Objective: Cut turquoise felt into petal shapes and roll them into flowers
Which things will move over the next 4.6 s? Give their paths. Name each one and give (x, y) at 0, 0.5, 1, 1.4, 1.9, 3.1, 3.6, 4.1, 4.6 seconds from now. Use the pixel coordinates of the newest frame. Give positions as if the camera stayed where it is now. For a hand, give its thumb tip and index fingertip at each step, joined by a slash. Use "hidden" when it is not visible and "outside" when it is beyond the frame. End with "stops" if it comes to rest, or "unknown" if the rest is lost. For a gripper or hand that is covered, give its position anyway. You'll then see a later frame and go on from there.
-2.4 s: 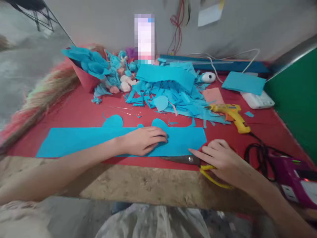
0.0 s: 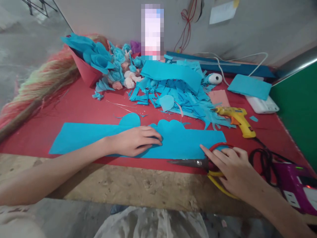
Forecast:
scissors with red and yellow handles: (203, 164) (193, 162) (195, 165) (198, 166) (184, 162) (187, 168) (178, 162) (175, 162) (175, 164)
right hand: (220, 167)/(201, 147) (209, 164)/(190, 146) (211, 161)/(193, 153) (214, 168)/(196, 152) (199, 165)/(180, 149) (203, 171)/(186, 154) (195, 165)/(178, 148) (190, 162)/(174, 150) (190, 162)/(174, 155)

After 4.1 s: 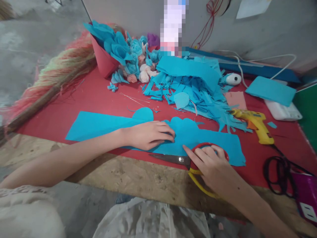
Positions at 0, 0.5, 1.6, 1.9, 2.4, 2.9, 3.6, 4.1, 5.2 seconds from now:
long turquoise felt strip: (155, 138) (155, 138) (173, 142) stops
scissors with red and yellow handles: (185, 161) (186, 163) (209, 167) (205, 166) (197, 162) (200, 164) (192, 163) (189, 162) (181, 161)
right hand: (201, 162)/(184, 148) (202, 162)/(185, 154) (229, 170)/(206, 152) (220, 168)/(203, 150) (213, 164)/(194, 149) (217, 163)/(199, 157) (207, 166)/(192, 149) (205, 162)/(188, 149) (194, 161)/(181, 147)

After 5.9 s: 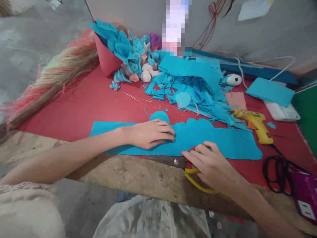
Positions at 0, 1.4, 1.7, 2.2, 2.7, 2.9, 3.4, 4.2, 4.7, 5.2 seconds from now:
long turquoise felt strip: (177, 141) (182, 142) (182, 141) (182, 142) (182, 142) stops
scissors with red and yellow handles: (180, 163) (183, 163) (180, 163) (181, 165) (178, 164) (171, 163) (169, 164) stops
left hand: (165, 142)/(173, 143) (155, 143)/(163, 143) stops
right hand: (194, 159)/(181, 153) (198, 164)/(181, 148) (195, 162)/(178, 149) (197, 160)/(183, 158) (193, 164)/(178, 150) (187, 162)/(173, 149) (185, 163)/(170, 152) (183, 164)/(172, 153) (181, 164)/(170, 152) (179, 160)/(171, 154)

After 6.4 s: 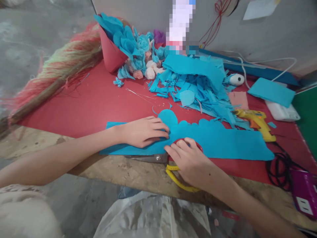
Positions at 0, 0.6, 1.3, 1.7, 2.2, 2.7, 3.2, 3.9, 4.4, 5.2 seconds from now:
scissors with red and yellow handles: (162, 159) (162, 161) (173, 162) (176, 165) (167, 161) (164, 157) (163, 157) (159, 158) (160, 160) (152, 157)
left hand: (159, 139)/(168, 139) (159, 139)/(167, 139) (149, 137)/(156, 138) stops
right hand: (175, 158)/(165, 149) (173, 155)/(166, 153) (183, 163)/(172, 155) (192, 167)/(175, 152) (181, 164)/(166, 148) (175, 156)/(162, 147) (175, 155)/(162, 148) (173, 159)/(157, 144) (174, 157)/(161, 149) (162, 156)/(153, 145)

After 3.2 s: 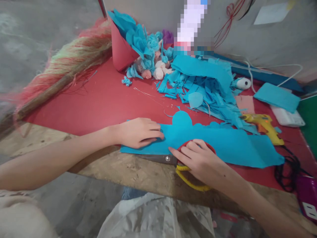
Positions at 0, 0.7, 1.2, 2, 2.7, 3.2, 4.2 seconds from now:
scissors with red and yellow handles: (171, 159) (167, 160) (169, 162) (161, 159) (159, 161) (154, 160) (150, 158)
right hand: (184, 157)/(170, 150) (181, 161)/(166, 146) (183, 159)/(170, 151) (172, 158)/(162, 146) (175, 162)/(161, 147) (166, 158)/(157, 146) (161, 156)/(154, 146)

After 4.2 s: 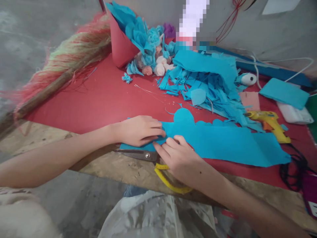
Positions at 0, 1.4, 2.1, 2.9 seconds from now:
scissors with red and yellow handles: (152, 156) (149, 155) (150, 156) (223, 116)
right hand: (162, 154)/(155, 144) (155, 160)/(155, 145) (161, 152)/(161, 152) (225, 126)/(226, 114)

